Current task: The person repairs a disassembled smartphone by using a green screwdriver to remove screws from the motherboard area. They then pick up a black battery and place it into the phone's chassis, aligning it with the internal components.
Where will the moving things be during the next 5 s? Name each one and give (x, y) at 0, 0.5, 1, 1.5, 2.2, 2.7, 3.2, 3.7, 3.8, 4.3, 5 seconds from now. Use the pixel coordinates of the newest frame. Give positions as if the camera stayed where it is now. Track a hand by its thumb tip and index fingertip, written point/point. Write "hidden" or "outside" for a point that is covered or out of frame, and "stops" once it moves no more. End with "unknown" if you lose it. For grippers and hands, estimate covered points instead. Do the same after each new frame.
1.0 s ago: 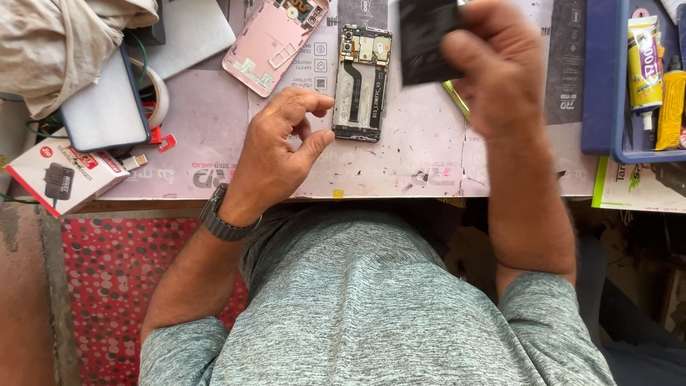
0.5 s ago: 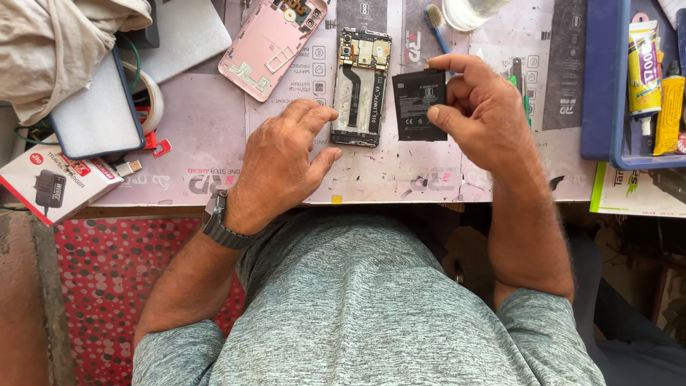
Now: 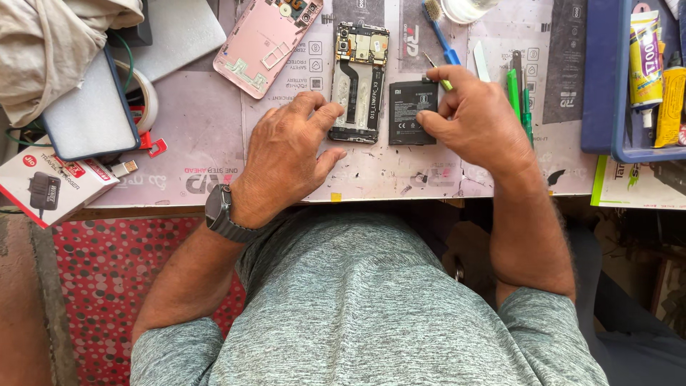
black phone battery: (413, 113) (410, 118) (416, 115) (420, 116) (368, 90) stops
left hand: (341, 155)/(338, 111) (344, 152)/(338, 124) (350, 146)/(345, 121) (350, 144)/(342, 101) (348, 142)/(335, 89) (349, 144)/(339, 95) (350, 144)/(341, 98) (350, 144)/(341, 106) (349, 145)/(341, 105) (351, 145)/(340, 106) (350, 147)/(336, 110)
right hand: (424, 116)/(433, 78) (356, 43)/(372, 23) (412, 138)/(437, 68) (416, 141)/(449, 88) (383, 79)/(387, 66) (379, 86)/(386, 63) (371, 89)/(383, 59) (382, 76)/(385, 59) (382, 77)/(384, 63) (384, 76)/(400, 83) (386, 78)/(396, 83)

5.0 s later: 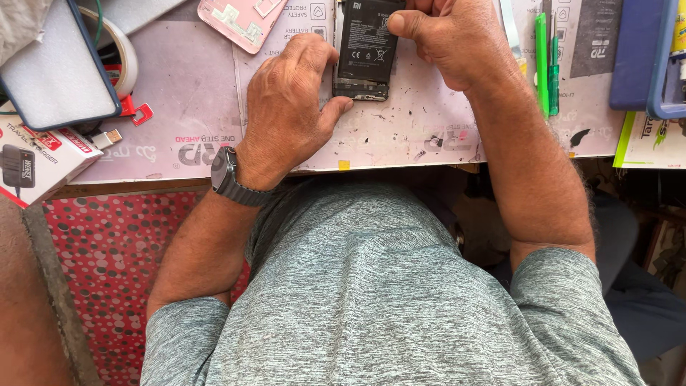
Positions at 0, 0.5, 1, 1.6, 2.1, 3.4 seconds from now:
black phone battery: (369, 40) (366, 41) (363, 41) (368, 46) (389, 50) (367, 60)
opened smartphone chassis: (363, 38) (363, 38) (363, 38) (370, 31) (390, 29) (367, 53)
left hand: (351, 105)/(334, 61) (351, 105)/(336, 61) (348, 107)/(338, 65) (358, 102)/(328, 8) (381, 30)/(397, 21) (341, 14)/(374, 17)
right hand: (391, 22)/(403, 28) (384, 27)/(389, 6) outside (384, 18)/outside (419, 27)/outside (378, 85)/(398, 11)

